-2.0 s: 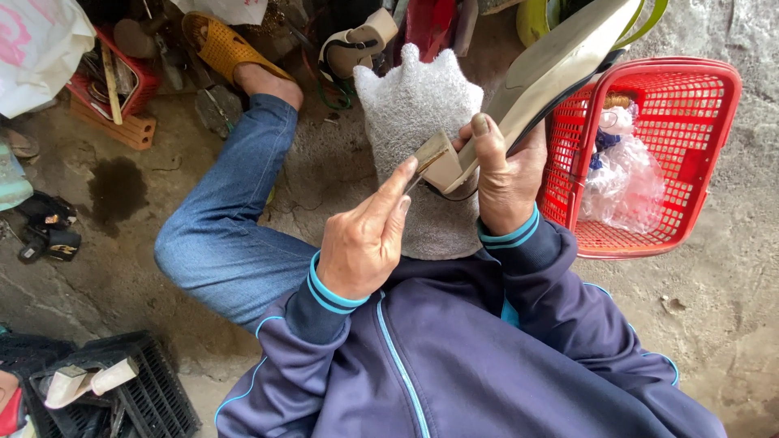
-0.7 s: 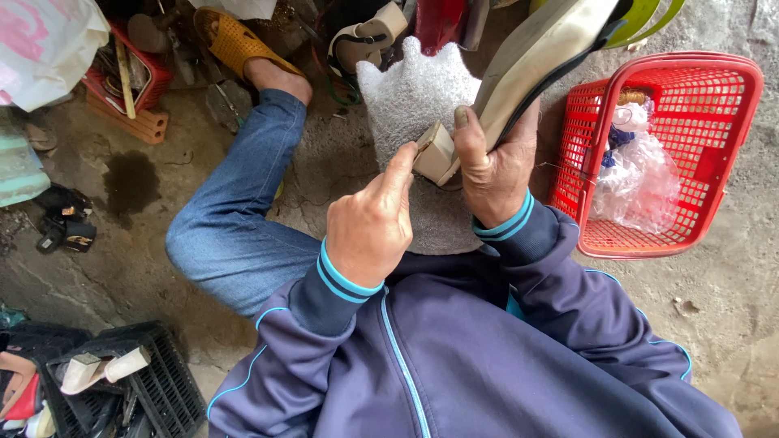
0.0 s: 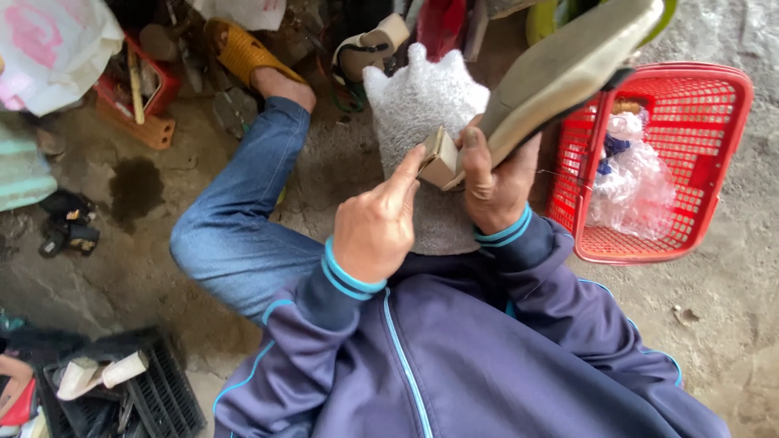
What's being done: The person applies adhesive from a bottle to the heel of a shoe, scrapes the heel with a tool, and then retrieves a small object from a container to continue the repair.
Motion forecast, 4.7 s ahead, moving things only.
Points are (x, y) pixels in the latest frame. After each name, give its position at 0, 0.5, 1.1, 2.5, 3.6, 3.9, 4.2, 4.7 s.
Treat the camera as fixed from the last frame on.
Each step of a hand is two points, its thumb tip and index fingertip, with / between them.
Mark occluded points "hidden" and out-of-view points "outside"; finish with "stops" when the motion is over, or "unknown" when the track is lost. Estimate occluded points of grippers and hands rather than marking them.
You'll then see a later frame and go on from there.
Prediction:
cream block-heeled sandal: (536, 92) (506, 88) (530, 79) (473, 122) (467, 114) (463, 114) (471, 117) (461, 127)
left hand: (412, 184)/(422, 148) (406, 185)/(410, 147) (392, 221)/(398, 182) (378, 226)/(412, 187) (376, 227)/(422, 188) (386, 228)/(432, 185) (396, 241)/(408, 189) (346, 248)/(349, 230)
right hand: (470, 129)/(492, 109) (446, 131)/(448, 122) (502, 111)/(488, 106) (477, 141)/(458, 156) (476, 135)/(453, 146) (474, 138)/(452, 144) (468, 143)/(445, 142) (430, 167)/(412, 175)

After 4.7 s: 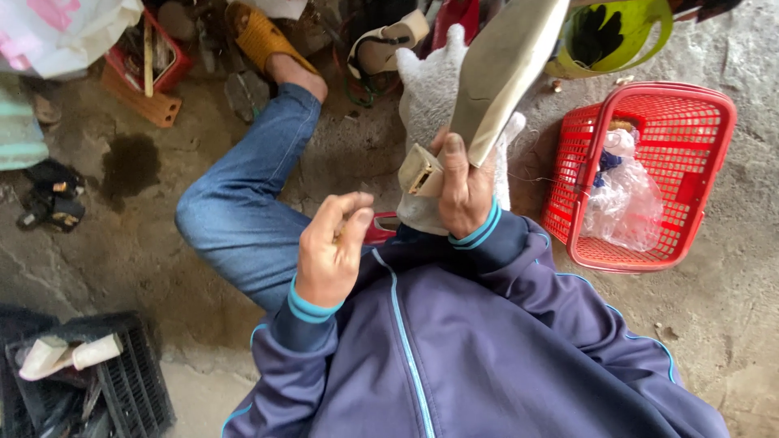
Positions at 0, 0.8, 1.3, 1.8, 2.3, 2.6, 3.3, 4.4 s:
cream block-heeled sandal: (489, 97) (490, 89) (478, 114) (378, 186) (389, 185) (402, 212) (555, 220) (493, 157)
yellow-handled awl: hidden (434, 180) (409, 220) (345, 225) (351, 237) (354, 241) (266, 260) hidden
left hand: (366, 210)/(370, 194) (449, 182)/(449, 140) (455, 204)/(436, 146) (405, 222)/(345, 147) (410, 244)/(360, 166) (411, 258)/(364, 173) (281, 279)/(269, 243) unknown
right hand: (457, 134)/(435, 145) (500, 107)/(472, 93) (513, 101)/(479, 76) (431, 225)/(452, 149) (407, 259)/(427, 160) (411, 267)/(415, 177) (548, 246)/(587, 173) (470, 164)/(506, 117)

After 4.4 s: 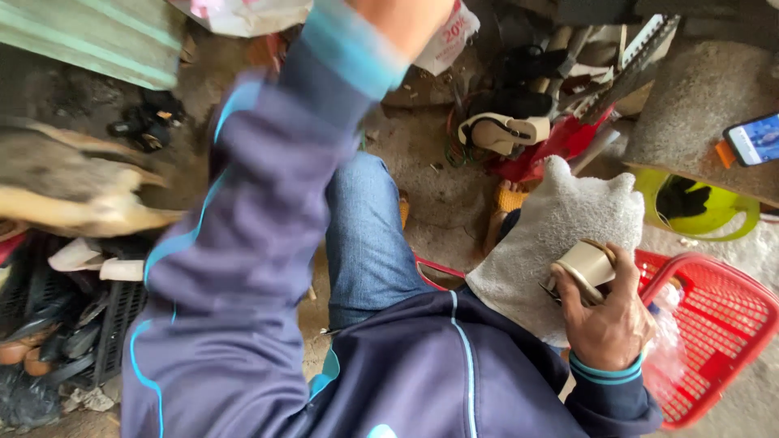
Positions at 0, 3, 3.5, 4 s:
cream block-heeled sandal: (582, 273) hidden hidden (624, 286)

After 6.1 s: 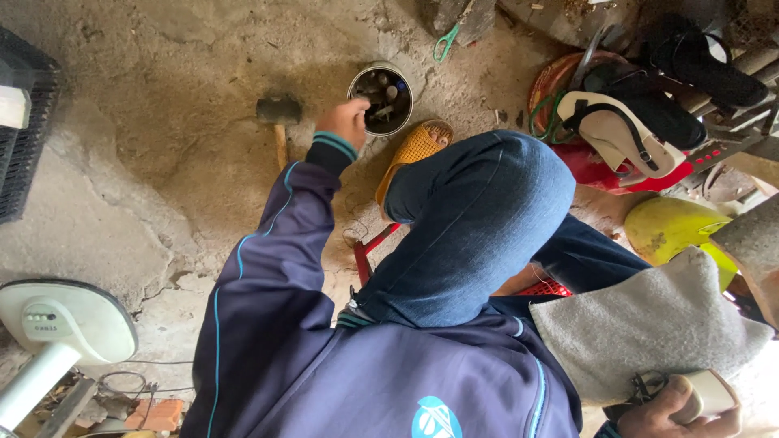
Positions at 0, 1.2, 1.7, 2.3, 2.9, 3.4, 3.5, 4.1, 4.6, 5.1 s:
yellow-green tin can of tools: (380, 99) (380, 99) (380, 99) (380, 99) (380, 99) (380, 99) (380, 99) (380, 99) (380, 98) (398, 101)
left hand: (358, 114)/(369, 106) (395, 92)/(386, 79) (377, 110)/(385, 102) (405, 93)/(394, 97) (375, 119)/(377, 112) (416, 135)/(404, 91) (418, 130)/(405, 90) (391, 120)/(388, 109) (351, 107)/(343, 97) (377, 116)/(368, 100)
right hand: (686, 379)/(722, 393) (690, 388)/(727, 394) (690, 388)/(722, 398) (690, 386)/(725, 394) (689, 385)/(726, 397) (689, 385)/(732, 408) (690, 386)/(731, 402) (692, 383)/(727, 398) (689, 384)/(723, 397) (694, 391)/(723, 393)

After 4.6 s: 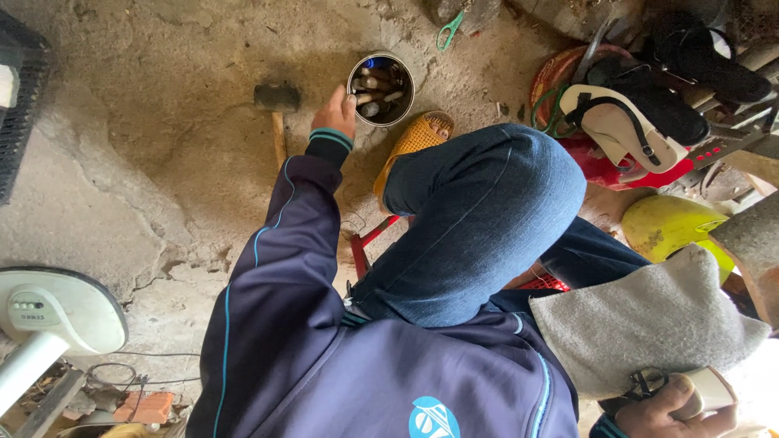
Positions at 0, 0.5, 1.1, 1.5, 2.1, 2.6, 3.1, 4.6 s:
cream block-heeled sandal: (688, 391) (690, 394) (690, 397) (688, 401) (689, 399) (675, 381) (627, 373) (643, 395)
yellow-green tin can of tools: (380, 89) (397, 91) (403, 92) (391, 97) (373, 91) (374, 94) (374, 212) (488, 254)
left hand: (350, 98)/(342, 87) (377, 107)/(368, 91) (388, 116)/(376, 96) (368, 122)/(353, 99) (349, 113)/(334, 93) (346, 111)/(342, 116) (322, 245)/(330, 183) (461, 307)/(486, 259)
right hand: (686, 379)/(720, 392) (692, 387)/(720, 388) (694, 389)/(720, 389) (694, 395)/(719, 390) (691, 393)/(715, 388) (659, 367)/(718, 373) (548, 330)/(591, 312) (512, 344)/(506, 338)

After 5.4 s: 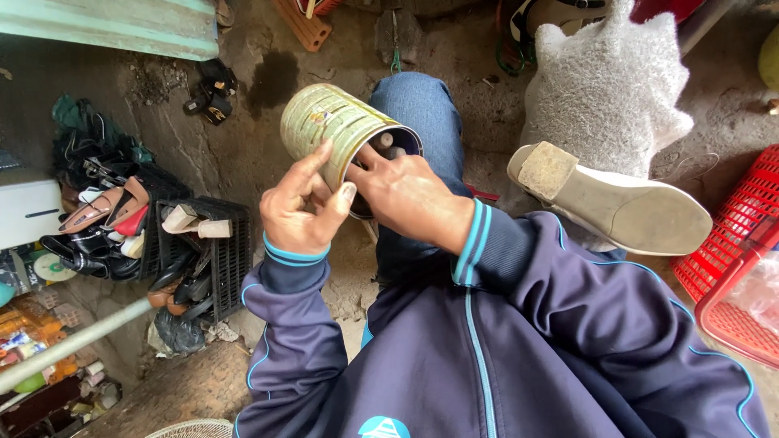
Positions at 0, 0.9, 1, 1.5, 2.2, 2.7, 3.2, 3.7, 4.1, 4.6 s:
yellow-green tin can of tools: (346, 142) (344, 150) (344, 150) (335, 150) (327, 148) (316, 156) (333, 156) (339, 155) (336, 157) (350, 158)
left hand: (349, 185)/(328, 145) (330, 187)/(310, 150) (329, 187)/(310, 151) (330, 189)/(309, 153) (330, 190)/(309, 160) (326, 196)/(315, 164) (316, 187)/(311, 161) (319, 184)/(313, 161) (305, 186)/(310, 163) (323, 178)/(312, 157)
right hand: (372, 184)/(341, 167) (369, 209)/(348, 196) (364, 212)/(342, 193) (353, 202)/(344, 189) (313, 195)/(327, 193) (328, 203)/(346, 202) (342, 194)/(351, 192) (351, 191)/(358, 188) (329, 202)/(337, 201) (359, 103)/(361, 89)

